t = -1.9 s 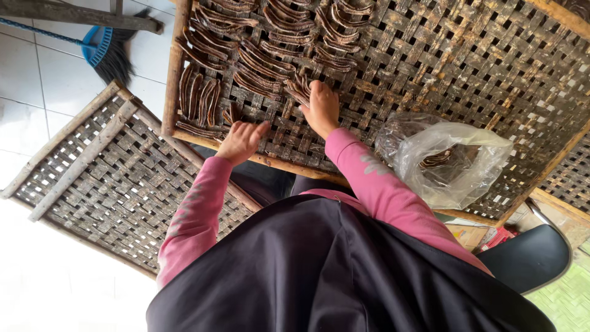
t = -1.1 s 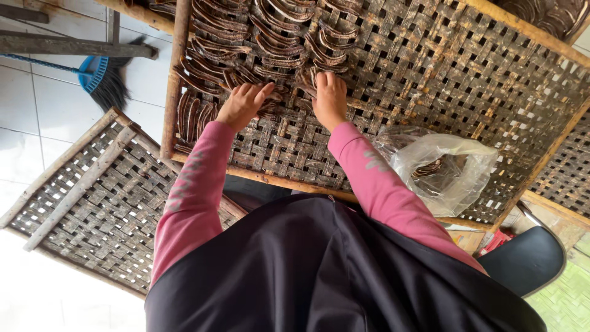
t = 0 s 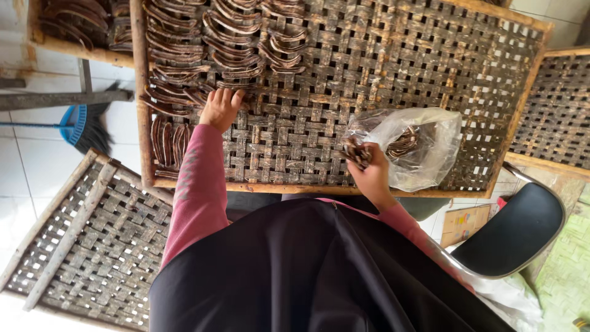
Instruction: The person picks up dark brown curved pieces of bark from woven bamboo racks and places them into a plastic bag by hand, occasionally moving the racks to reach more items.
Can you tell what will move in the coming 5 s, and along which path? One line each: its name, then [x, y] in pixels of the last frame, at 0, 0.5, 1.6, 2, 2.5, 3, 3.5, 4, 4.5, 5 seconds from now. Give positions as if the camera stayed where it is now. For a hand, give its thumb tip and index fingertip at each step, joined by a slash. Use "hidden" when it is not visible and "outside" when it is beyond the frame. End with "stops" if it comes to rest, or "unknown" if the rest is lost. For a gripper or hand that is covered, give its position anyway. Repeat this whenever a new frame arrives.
clear plastic bag: [408, 148] [408, 148] [393, 134] [426, 145] stops
bunch of brown bark pieces: [357, 153] [481, 169] [383, 129] hidden hidden hidden hidden hidden hidden hidden
bunch of brown bark pieces: [214, 94] [218, 85] [402, 156] [407, 129] [372, 131] [382, 132] hidden hidden hidden hidden
bunch of brown bark pieces: hidden hidden hidden hidden hidden hidden hidden [263, 81] [253, 69] [301, 59]
bunch of brown bark pieces: hidden hidden hidden hidden hidden hidden hidden [228, 104] [225, 105] [240, 41]
left hand: [235, 100]/[238, 88] [221, 94]/[229, 70] [407, 146]/[395, 116] [413, 145]/[424, 132] [387, 151]/[399, 133] [399, 148]/[413, 134] [246, 112]/[219, 104] [238, 108]/[207, 105] [238, 117]/[209, 103] [236, 40]/[237, 14]
right hand: [349, 158]/[361, 148] [455, 171]/[464, 164] [400, 129]/[394, 107] [458, 180]/[446, 171] [467, 176]/[464, 163] [454, 171]/[453, 155] [347, 139]/[340, 131] [259, 89]/[262, 76] [253, 79]/[253, 68] [307, 61]/[301, 48]

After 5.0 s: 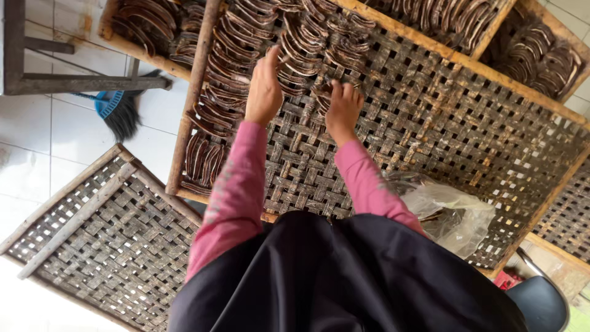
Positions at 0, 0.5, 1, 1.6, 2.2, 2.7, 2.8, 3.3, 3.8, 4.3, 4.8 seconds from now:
clear plastic bag: [444, 216] [444, 216] [444, 216] [444, 216] [444, 216] [444, 216] [444, 216] [444, 216] [444, 216] [444, 216] [461, 224]
bunch of brown bark pieces: [330, 96] [329, 98] [324, 104] [324, 102] [356, 145] [486, 246] [453, 231] [420, 200] [412, 205] hidden hidden
bunch of brown bark pieces: [274, 69] [287, 64] [291, 39] [290, 61] [286, 61] [277, 121] [309, 152] [397, 204] [409, 219] [484, 226] [423, 185]
left hand: [270, 67]/[277, 44] [280, 80]/[287, 47] [286, 46]/[295, 27] [291, 93]/[311, 47] [293, 71]/[309, 55] [266, 111]/[267, 87] [303, 141]/[305, 119] [405, 219]/[393, 196] [423, 232]/[412, 210] [472, 229]/[479, 201] [416, 184]/[430, 166]
right hand: [336, 99]/[333, 85] [340, 102]/[339, 89] [337, 109]/[335, 104] [333, 111]/[332, 103] [343, 147]/[346, 145] [467, 245]/[469, 235] [446, 243]/[444, 232] [415, 212]/[416, 205] [400, 207]/[404, 194] [477, 234]/[478, 205] [389, 178]/[397, 162]

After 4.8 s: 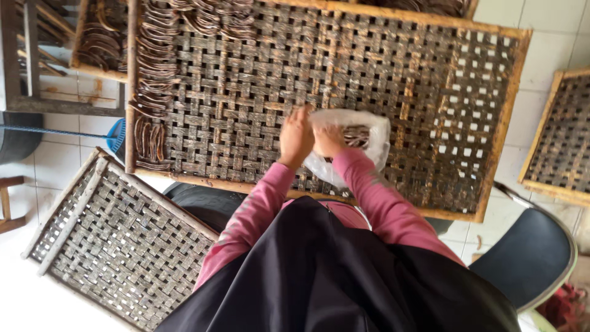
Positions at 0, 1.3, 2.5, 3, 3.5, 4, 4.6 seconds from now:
clear plastic bag: [347, 145] [386, 141] stops
bunch of brown bark pieces: hidden [256, 19] [249, 29] [246, 34] [253, 48] [193, 1] [175, 9]
left hand: [304, 123]/[308, 102] [209, 21]/outside [223, 32]/[234, 7] [232, 46]/[229, 19] [214, 36]/[210, 10] [166, 2]/outside [174, 32]/[178, 14]
right hand: [310, 137]/[313, 121] [274, 13]/outside [263, 21]/[254, 6] [266, 30]/[264, 14] [267, 48]/[263, 44] [210, 10]/outside outside

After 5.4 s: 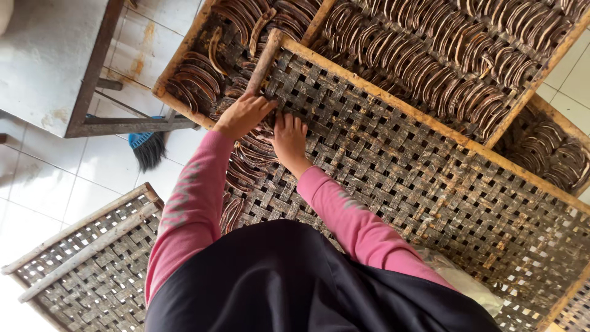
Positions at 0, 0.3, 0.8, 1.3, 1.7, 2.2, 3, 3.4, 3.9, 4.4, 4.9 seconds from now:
clear plastic bag: [464, 284] [464, 284] [464, 284] [464, 284] [464, 284] [464, 284] [464, 284] [464, 284] [452, 279] [446, 287] [446, 287]
bunch of brown bark pieces: [273, 118] [273, 126] [375, 174] [464, 310] [437, 252] [418, 243] [427, 249] [420, 262] [416, 245] hidden hidden
bunch of brown bark pieces: hidden hidden hidden hidden hidden [239, 187] [239, 187] [239, 187] [239, 187] [239, 187] [234, 200]
left hand: [260, 122]/[275, 96] [261, 119]/[273, 106] [364, 191]/[378, 151] [457, 320]/[483, 287] [425, 247]/[438, 236] [411, 236]/[414, 230] [402, 253]/[403, 243] [404, 282]/[409, 278] [414, 258]/[424, 237] [311, 197]/[301, 181] [258, 210]/[218, 196]
right hand: [272, 133]/[280, 116] [283, 130]/[279, 123] [381, 201]/[377, 169] [458, 331]/[464, 310] [431, 264]/[435, 249] [420, 252]/[420, 236] [421, 243]/[419, 241] [407, 244]/[407, 234] [410, 239]/[410, 231] [448, 250]/[443, 239] [327, 153]/[330, 138]

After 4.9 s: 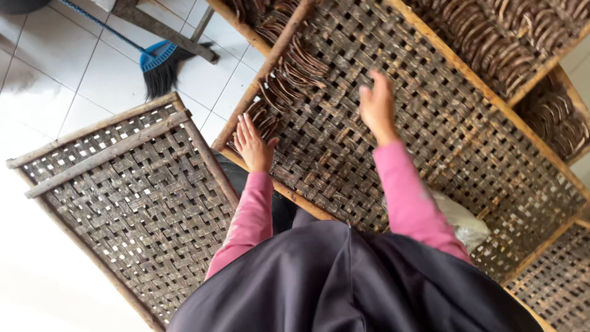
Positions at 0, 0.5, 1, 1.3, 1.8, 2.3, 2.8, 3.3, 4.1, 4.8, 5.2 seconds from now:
clear plastic bag: [458, 224] [458, 224] [458, 224] [458, 224] [458, 224] [458, 224] [458, 224] [458, 224] [458, 224] [447, 218] [426, 209]
bunch of brown bark pieces: [295, 74] [289, 84] [291, 94] [285, 104] [282, 108] [264, 111] [404, 168] [523, 270] [461, 220] [443, 210] hidden
bunch of brown bark pieces: [257, 124] [255, 132] [260, 145] [261, 151] [265, 153] [224, 162] [233, 147] [239, 141] [419, 192] [413, 196] hidden
left hand: [279, 140]/[244, 114] [265, 144]/[245, 124] [257, 147]/[255, 134] [263, 150]/[261, 140] [270, 150]/[269, 138] [221, 163]/[207, 156] [233, 158]/[215, 143] [247, 137]/[226, 126] [440, 210]/[443, 205] [421, 201]/[416, 185] [428, 190]/[422, 181]
right hand: [368, 91]/[374, 76] [308, 78]/[306, 69] [300, 94]/[304, 89] [293, 113]/[295, 106] [275, 116]/[286, 105] [267, 114]/[267, 107] [398, 164]/[400, 161] [502, 268]/[506, 261] [456, 235]/[476, 217] [445, 222]/[447, 214] [420, 190]/[425, 180]

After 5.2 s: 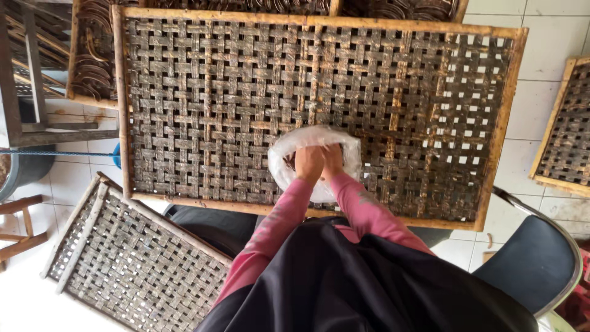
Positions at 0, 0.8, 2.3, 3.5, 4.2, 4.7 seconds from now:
clear plastic bag: [315, 163] [308, 148] [410, 245] [422, 247] hidden hidden
woven bamboo rack: [313, 118] [313, 118] [313, 118] [303, 118] [305, 135] [318, 135]
left hand: [317, 144]/[312, 140] [312, 137]/[305, 121] [368, 233]/[381, 207] [220, 192]/[194, 204] [216, 204]/[217, 224] [202, 238]/[210, 236]
right hand: [311, 149]/[312, 137] [304, 149]/[308, 133] [450, 260]/[450, 258] [487, 178]/[498, 194] [511, 189]/[496, 199] [476, 179]/[477, 190]

